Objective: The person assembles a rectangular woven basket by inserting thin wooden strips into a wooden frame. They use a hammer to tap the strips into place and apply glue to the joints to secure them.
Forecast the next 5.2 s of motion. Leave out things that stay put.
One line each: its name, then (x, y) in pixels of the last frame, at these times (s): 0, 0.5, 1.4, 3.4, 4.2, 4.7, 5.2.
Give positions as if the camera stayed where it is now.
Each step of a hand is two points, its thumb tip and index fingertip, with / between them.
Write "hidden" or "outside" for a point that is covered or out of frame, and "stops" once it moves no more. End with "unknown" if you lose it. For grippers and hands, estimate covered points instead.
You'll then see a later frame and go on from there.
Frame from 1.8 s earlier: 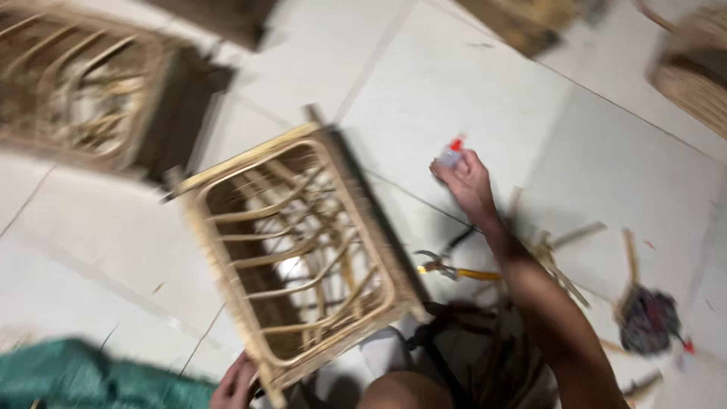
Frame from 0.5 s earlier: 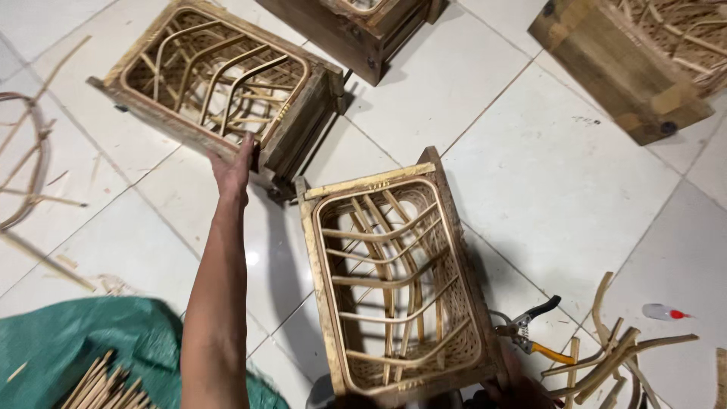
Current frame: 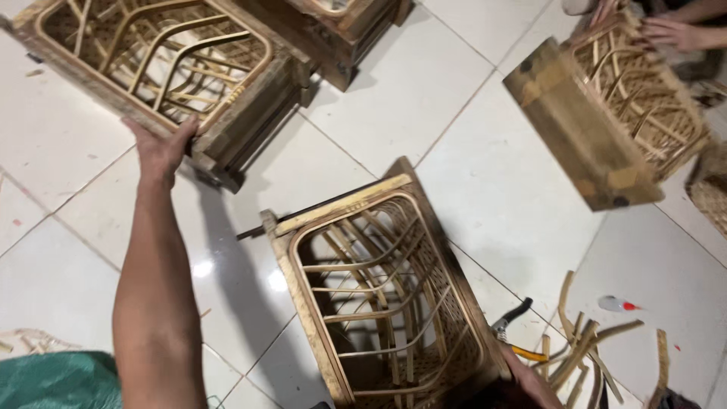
wooden mold with densely braced woven basket: (381, 301) (347, 285) (207, 302) hidden (119, 281) stops
wooden mold with densely braced woven basket: (165, 70) (176, 102) stops
wooden mold with woven basket and six thin braces: (613, 108) (613, 108) (613, 108) (670, 172) (550, 348) (519, 356) (546, 369)
left hand: (193, 122)/(119, 113) (272, 257)/(257, 247) (93, 367)/(53, 366) unknown
right hand: (496, 370)/(494, 326) (472, 339)/(489, 302) (322, 347)/(303, 310) (532, 179)/(545, 193) (455, 369)/(463, 337) (479, 379)/(491, 316) outside/(513, 405)

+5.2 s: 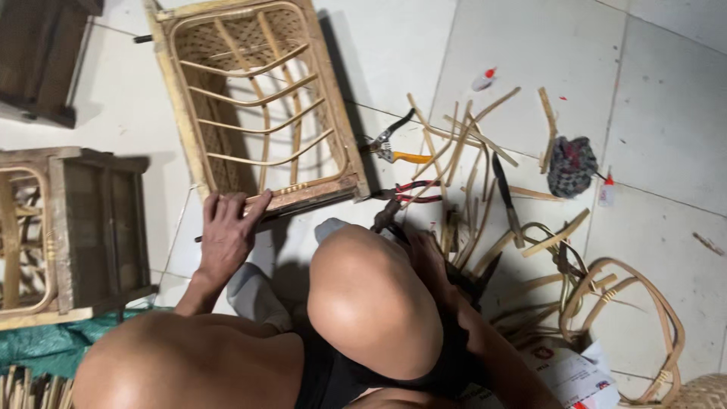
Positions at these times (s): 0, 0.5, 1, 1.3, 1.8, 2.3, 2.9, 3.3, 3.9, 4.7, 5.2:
wooden mold with woven basket and six thin braces: (259, 105) (241, 118) (228, 100) (202, 101) (185, 98) (175, 87) (173, 63) (177, 63) (164, 35) (187, 50) (178, 51)
dark ball-peen hammer: (392, 218) (406, 231) (381, 171) (349, 190) (247, 198) (172, 125) (150, 15) (147, 49) (219, 36) (148, 53) (216, 130)
left hand: (246, 224)/(268, 192) (263, 224)/(253, 202) (224, 198)/(213, 186) (217, 204)/(205, 190) (191, 214)/(217, 201) (205, 199)/(202, 192) (208, 169)/(199, 161) (208, 170)/(200, 162) (239, 196)/(213, 169) (249, 213)/(238, 190) (246, 212)/(239, 183)
right hand: (403, 249)/(406, 236) (414, 259)/(415, 247) (389, 213)/(387, 195) (365, 208)/(360, 189) (271, 207)/(256, 188) (199, 129)/(198, 122) (176, 29)/(185, 42) (177, 57)/(176, 61) (243, 54)/(238, 47) (181, 62)/(183, 73) (242, 132)/(237, 120)

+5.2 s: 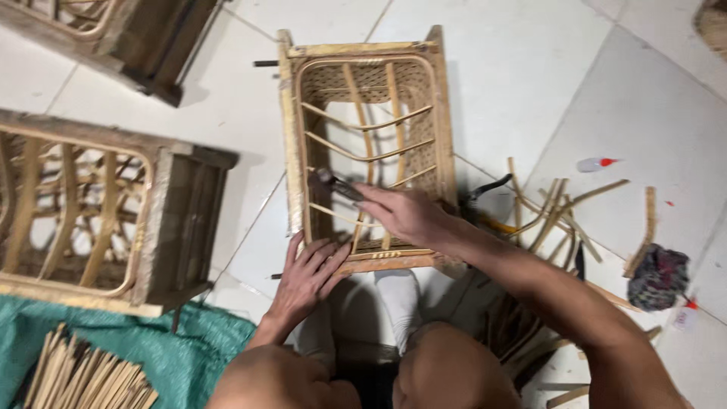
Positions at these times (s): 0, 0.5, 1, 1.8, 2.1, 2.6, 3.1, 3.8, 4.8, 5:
dark ball-peen hammer: (337, 186) (458, 78) (469, 182) (474, 237) (516, 252) (475, 219) (435, 220) (284, 142) (536, 293) (523, 304)
left hand: (343, 274)/(346, 245) (344, 277)/(355, 252) (346, 279)/(355, 254) (307, 242)/(290, 212) (308, 247)/(284, 220) (350, 284)/(338, 257) (306, 260)/(287, 239) (305, 259)/(290, 235) (267, 265)/(246, 239) (335, 309)/(333, 283)
right hand: (368, 200)/(360, 179) (473, 107)/(457, 102) (479, 207)/(471, 185) (486, 259)/(482, 238) (507, 271)/(503, 259) (477, 237)/(471, 243) (452, 253)/(447, 227) (313, 166)/(300, 145) (518, 309)/(522, 292) (505, 314)/(515, 298)

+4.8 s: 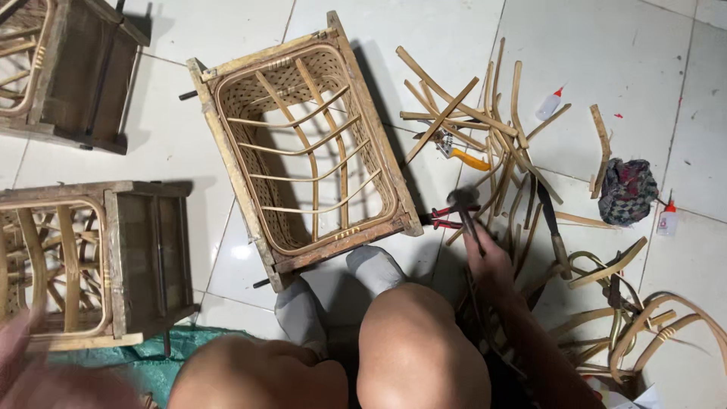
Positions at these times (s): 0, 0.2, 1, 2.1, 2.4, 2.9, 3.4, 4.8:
wooden mold with woven basket and six thin braces: (304, 153) (304, 153) (304, 153) (304, 153) (304, 153) (299, 154) (303, 154) (275, 158)
dark ball-peen hammer: (466, 212) (465, 230) (451, 185) (432, 192) stops
red-handled pliers: (441, 217) (441, 217) (441, 217) (462, 211) (375, 146) (230, 98) (236, 99) (423, 240)
left hand: (209, 257)/(180, 237) (286, 282)/(274, 257) (300, 305)/(291, 284) (130, 318)/(128, 301) (148, 147)/(149, 140) (195, 105)/(193, 100) (197, 107)/(194, 103) (251, 269)/(229, 254)
right hand: (467, 238)/(470, 223) (462, 249)/(469, 233) (454, 205)/(462, 195) (452, 221)/(454, 221) (378, 172)/(368, 153) (233, 104)/(234, 107) (239, 112)/(243, 116) (429, 255)/(433, 253)

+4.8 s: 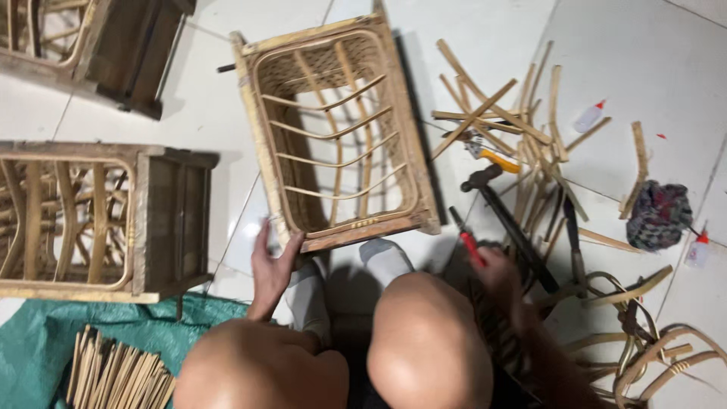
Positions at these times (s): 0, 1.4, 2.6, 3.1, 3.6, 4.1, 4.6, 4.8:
wooden mold with woven basket and six thin braces: (335, 134) (340, 156) (346, 147) (347, 150) (344, 151) stops
small glue bottle with red cap: (588, 117) (597, 131) (321, 56) (316, 57) (322, 48) (338, 51) (351, 49) (353, 49)
red-handled pliers: (468, 241) (452, 235) stops
left hand: (300, 241)/(281, 222) (339, 265)/(332, 235) (266, 107)/(256, 97) stops
right hand: (471, 256)/(475, 255) (593, 120)/(593, 133) (317, 54)/(309, 35) (322, 51)/(303, 33) (325, 33)/(311, 24) (342, 41)/(326, 27) (355, 41)/(341, 24) (358, 39)/(346, 25)

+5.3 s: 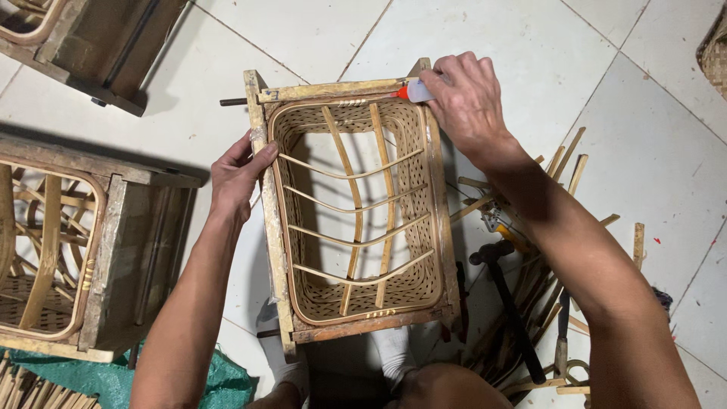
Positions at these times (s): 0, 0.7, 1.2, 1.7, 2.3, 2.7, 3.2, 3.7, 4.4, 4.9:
wooden mold with woven basket and six thin braces: (357, 209) (354, 206) (345, 198) (343, 197) (342, 199) (340, 197) (343, 198) (340, 195) (337, 194) (346, 196)
small glue bottle with red cap: (416, 91) (472, 113) (442, 160) (440, 155) (445, 194) (440, 198) (443, 232) (452, 283) (448, 299) (457, 337)
left hand: (273, 149)/(262, 130) (273, 147)/(261, 128) (259, 165)/(251, 151) (261, 171)/(256, 156) (263, 175)/(257, 160) (262, 174)/(257, 161) (263, 172)/(258, 158) (260, 173)/(254, 160) (258, 176)/(253, 161) (284, 292)/(271, 263)
right hand: (429, 95)/(425, 73) (457, 129)/(466, 120) (443, 163)/(441, 175) (444, 156)/(442, 171) (448, 196)/(447, 208) (443, 203)/(443, 212) (447, 232)/(445, 242) (454, 283)/(449, 289) (451, 300)/(447, 307) (455, 349)/(455, 337)

